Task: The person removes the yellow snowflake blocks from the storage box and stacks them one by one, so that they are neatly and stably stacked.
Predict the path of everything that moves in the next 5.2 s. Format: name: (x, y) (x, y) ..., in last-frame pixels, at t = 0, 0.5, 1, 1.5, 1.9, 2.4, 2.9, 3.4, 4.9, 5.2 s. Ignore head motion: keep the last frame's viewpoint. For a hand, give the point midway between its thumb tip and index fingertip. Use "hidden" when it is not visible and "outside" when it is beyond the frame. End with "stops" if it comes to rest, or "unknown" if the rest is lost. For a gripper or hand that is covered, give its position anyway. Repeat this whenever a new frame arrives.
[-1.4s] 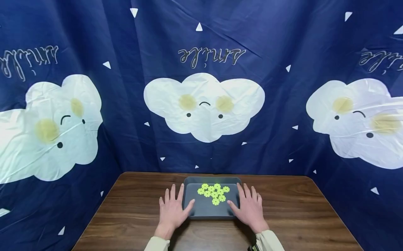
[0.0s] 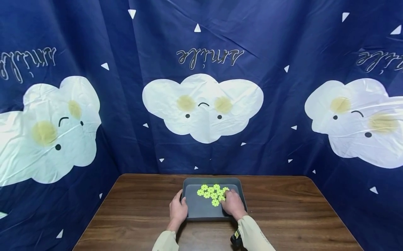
yellow snowflake block: (222, 198) (222, 198) (224, 196) (244, 185) (261, 192) (262, 195) stops
right hand: (218, 201) (218, 200) (220, 198) (240, 185) (259, 192) (260, 197) (258, 198) (258, 198) (211, 202) (210, 203)

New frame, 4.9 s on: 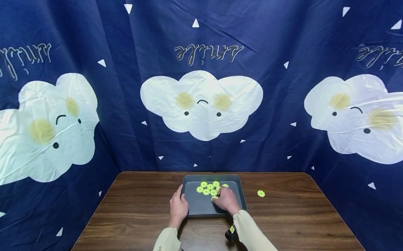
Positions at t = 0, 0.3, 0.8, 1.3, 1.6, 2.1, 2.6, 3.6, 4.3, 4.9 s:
yellow snowflake block: (215, 199) (215, 198) (215, 198) (216, 198) (217, 199) (236, 181) (261, 185) (261, 191) stops
right hand: (210, 199) (210, 201) (210, 200) (211, 199) (213, 199) (233, 180) (260, 185) (260, 192) stops

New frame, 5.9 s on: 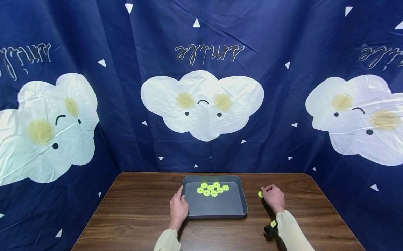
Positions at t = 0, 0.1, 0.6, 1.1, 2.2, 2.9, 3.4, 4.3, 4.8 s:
yellow snowflake block: (214, 193) (214, 193) (214, 193) (214, 193) (215, 192) (215, 193) (223, 184) (257, 178) (264, 187)
right hand: (259, 191) (255, 188) (220, 182) (209, 194) (209, 194) (212, 192) (219, 182) (255, 176) (262, 186)

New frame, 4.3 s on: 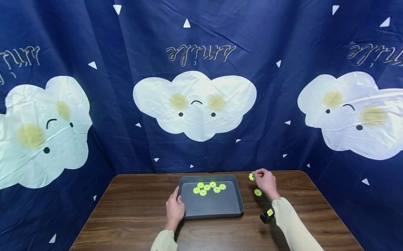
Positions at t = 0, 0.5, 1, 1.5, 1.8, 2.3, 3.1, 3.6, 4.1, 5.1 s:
yellow snowflake block: (252, 176) (259, 185) (257, 190) stops
right hand: (250, 175) (257, 185) (256, 191) (257, 192) (257, 192) (257, 192) (256, 187) (229, 175) (201, 189) (197, 194)

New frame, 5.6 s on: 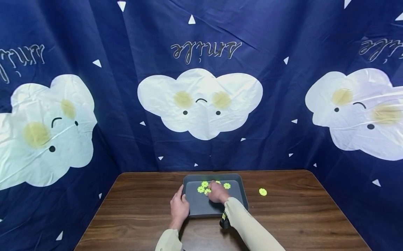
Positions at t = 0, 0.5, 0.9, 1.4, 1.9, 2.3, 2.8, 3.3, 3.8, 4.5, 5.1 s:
yellow snowflake block: (207, 191) (208, 192) (209, 193) (215, 188) (235, 176) (252, 176) (262, 184) (263, 190) stops
right hand: (202, 193) (204, 192) (205, 191) (211, 185) (231, 173) (250, 174) (261, 183) (261, 189) stops

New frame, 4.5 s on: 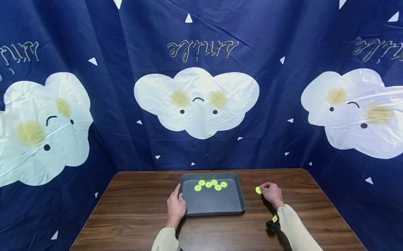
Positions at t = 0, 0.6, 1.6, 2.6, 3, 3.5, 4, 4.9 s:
yellow snowflake block: (208, 184) (208, 184) (208, 184) (209, 184) (208, 184) (209, 184) (209, 184) (227, 171)
right hand: (257, 189) (257, 188) (217, 172) (203, 186) (203, 186) (204, 186) (205, 185) (224, 169)

